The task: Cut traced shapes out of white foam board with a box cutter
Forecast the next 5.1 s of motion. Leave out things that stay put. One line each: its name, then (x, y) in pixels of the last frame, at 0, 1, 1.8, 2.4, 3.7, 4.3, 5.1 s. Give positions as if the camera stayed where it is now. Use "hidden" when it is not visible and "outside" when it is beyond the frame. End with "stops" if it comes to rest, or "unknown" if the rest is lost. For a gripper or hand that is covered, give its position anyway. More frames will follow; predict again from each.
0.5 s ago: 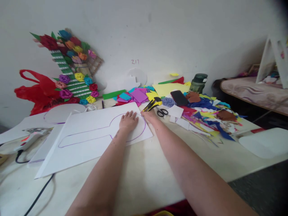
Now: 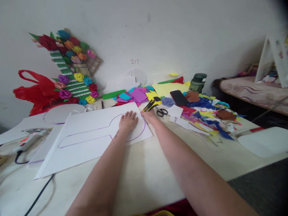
yellow and black box cutter: (150, 105) (153, 104) (150, 105) (150, 105) (151, 104) (152, 103) (148, 99)

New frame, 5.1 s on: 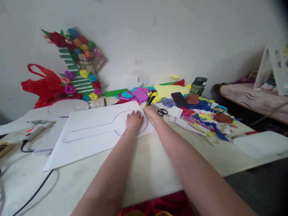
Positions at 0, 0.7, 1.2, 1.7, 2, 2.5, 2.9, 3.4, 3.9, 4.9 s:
yellow and black box cutter: (150, 99) (154, 103) (155, 103) (155, 103) (154, 103) (154, 103) (154, 103) (155, 104) stops

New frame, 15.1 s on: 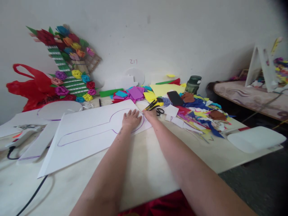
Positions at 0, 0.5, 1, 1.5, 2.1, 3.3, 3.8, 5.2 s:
white foam board with purple traced outline: hidden hidden (96, 131) (96, 131) (96, 131) hidden (96, 131) (100, 140)

